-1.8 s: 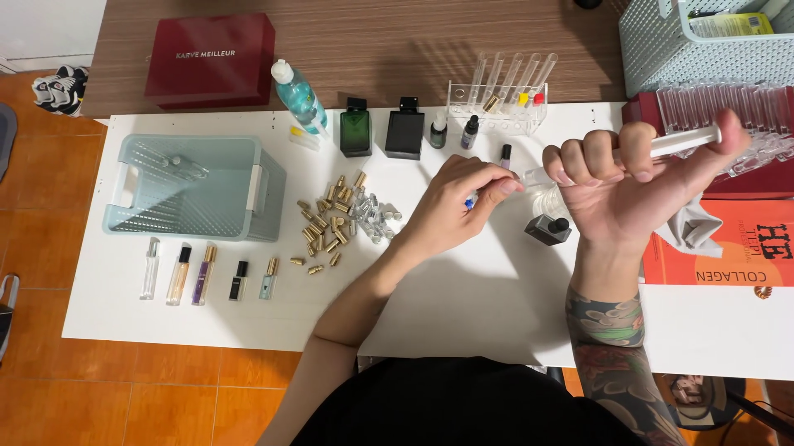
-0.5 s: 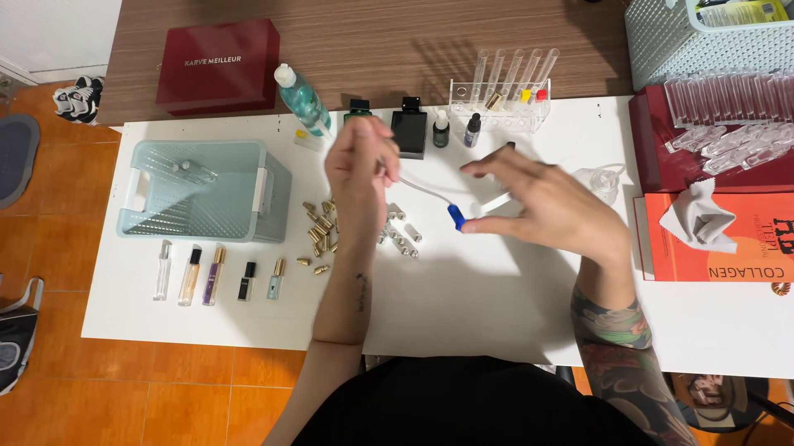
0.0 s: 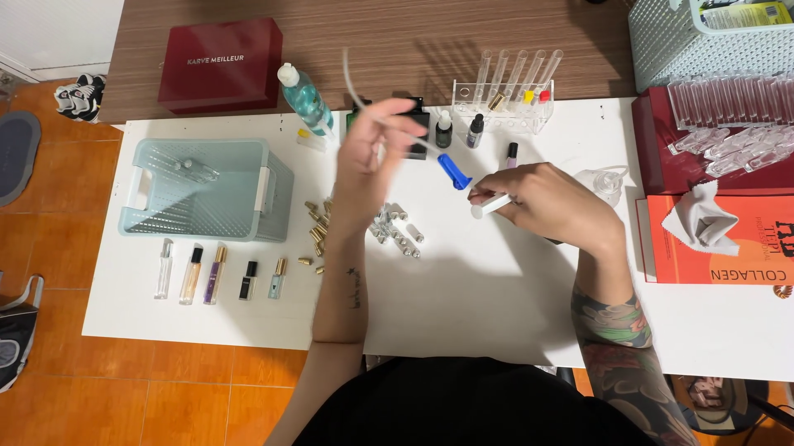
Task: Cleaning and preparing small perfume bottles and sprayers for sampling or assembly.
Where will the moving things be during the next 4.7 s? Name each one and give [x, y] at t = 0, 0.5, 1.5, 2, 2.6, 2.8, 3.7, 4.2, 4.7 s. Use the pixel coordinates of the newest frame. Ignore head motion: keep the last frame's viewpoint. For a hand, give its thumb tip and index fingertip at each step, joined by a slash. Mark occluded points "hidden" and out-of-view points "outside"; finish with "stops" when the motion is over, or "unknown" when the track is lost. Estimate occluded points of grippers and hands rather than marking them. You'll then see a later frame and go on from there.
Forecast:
clear plastic syringe: [499, 202] [507, 205] [516, 192] [509, 190] [693, 148] [732, 143] [719, 141] [721, 135] [715, 134]
clear tube with blue clamp: [453, 171] [457, 167] [469, 174] [468, 179] [507, 194] [496, 204] [464, 219] [465, 200] [454, 213]
left hand: [384, 128]/[397, 106] [446, 159]/[458, 146] [454, 167]/[457, 158] [459, 175]/[466, 170] [494, 185]/[501, 171] [490, 191]/[501, 185] [461, 211]/[469, 209] [463, 207]/[465, 182] [470, 216]/[471, 191]
right hand: [494, 211]/[475, 193] [494, 211]/[477, 192] [482, 192]/[478, 170] [478, 188]/[484, 178] [668, 137]/[648, 135] [768, 143]/[744, 158] outside/[741, 175] outside/[736, 172] outside/[725, 175]

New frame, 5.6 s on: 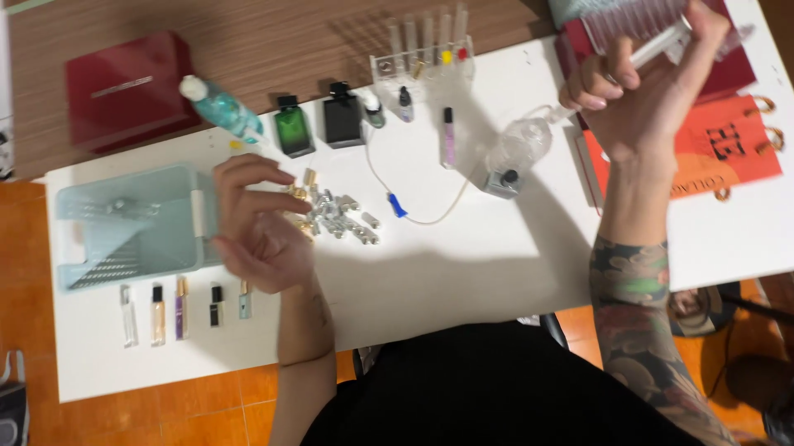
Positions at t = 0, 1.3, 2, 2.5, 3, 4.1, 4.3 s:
clear plastic syringe: [620, 68] hidden [777, 16] [716, 13] [471, 179] [571, 99] [575, 101]
left hand: [216, 235]/[302, 205] [193, 218]/[276, 190] [269, 172]/[315, 169] [366, 162]/[360, 134] [419, 175]/[404, 131] [423, 171]/[412, 144] [427, 173]/[416, 148]

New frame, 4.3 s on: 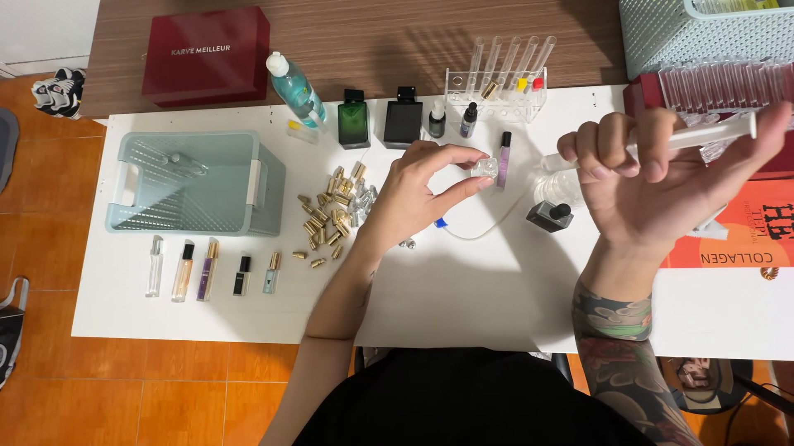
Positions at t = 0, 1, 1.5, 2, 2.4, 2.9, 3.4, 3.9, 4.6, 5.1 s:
clear plastic syringe: [645, 145] [621, 138] [598, 135] [588, 135] [570, 140] [561, 148] [557, 151] [544, 158] [538, 157] [537, 159]
small clear glass bottle: [485, 167] [506, 178] [499, 184] [496, 191] [487, 202] [485, 219] [486, 218] [469, 210] stops
left hand: [485, 185]/[480, 159] [495, 194]/[491, 168] [496, 197]/[492, 171] [496, 198]/[494, 172] [497, 200]/[495, 171] [497, 204]/[496, 176] [498, 205]/[494, 179] [496, 201]/[492, 175] [490, 200]/[484, 171] [489, 203]/[485, 173]
right hand: [786, 147]/[654, 186] [739, 114]/[643, 164] [695, 93]/[619, 160] [647, 97]/[614, 159] [625, 99]/[609, 149] [608, 106]/[597, 134] [607, 109]/[595, 131] [576, 148]/[563, 124] [535, 157]/[554, 127] [537, 159]/[556, 129]

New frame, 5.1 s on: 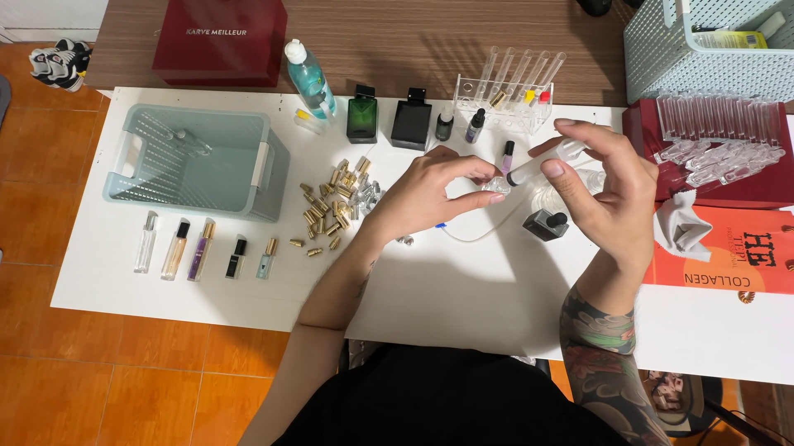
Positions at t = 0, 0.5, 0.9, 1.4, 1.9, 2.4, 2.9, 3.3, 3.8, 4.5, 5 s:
clear plastic syringe: [547, 162] [575, 161] [606, 154] [614, 155] [619, 156] [621, 158] [602, 158] [595, 165] [544, 176] [547, 181] [540, 185]
clear tube with blue clamp: [440, 225] [440, 225] [440, 225] [440, 225] [440, 225] [453, 236] [497, 236] [434, 227] [380, 210] [381, 201] [381, 197]
small clear glass bottle: [495, 186] [495, 189] [480, 194] [467, 194] [467, 202] stops
left hand: [497, 202]/[495, 174] [497, 204]/[497, 182] [478, 205]/[476, 190] [465, 213]/[462, 187] [412, 175]/[410, 157] [433, 174]/[433, 173] [480, 182]/[495, 163] [462, 183]/[478, 166] [450, 179]/[469, 160] [460, 177]/[467, 163] [461, 172]/[465, 157]
right hand: [548, 163]/[568, 134] [582, 157]/[610, 126] [613, 149]/[648, 123] [629, 150]/[670, 121] [631, 150]/[671, 123] [629, 152]/[671, 125] [606, 160]/[655, 139] [611, 165]/[628, 154] [525, 186]/[545, 163] [524, 188]/[552, 175] [517, 191]/[538, 172]

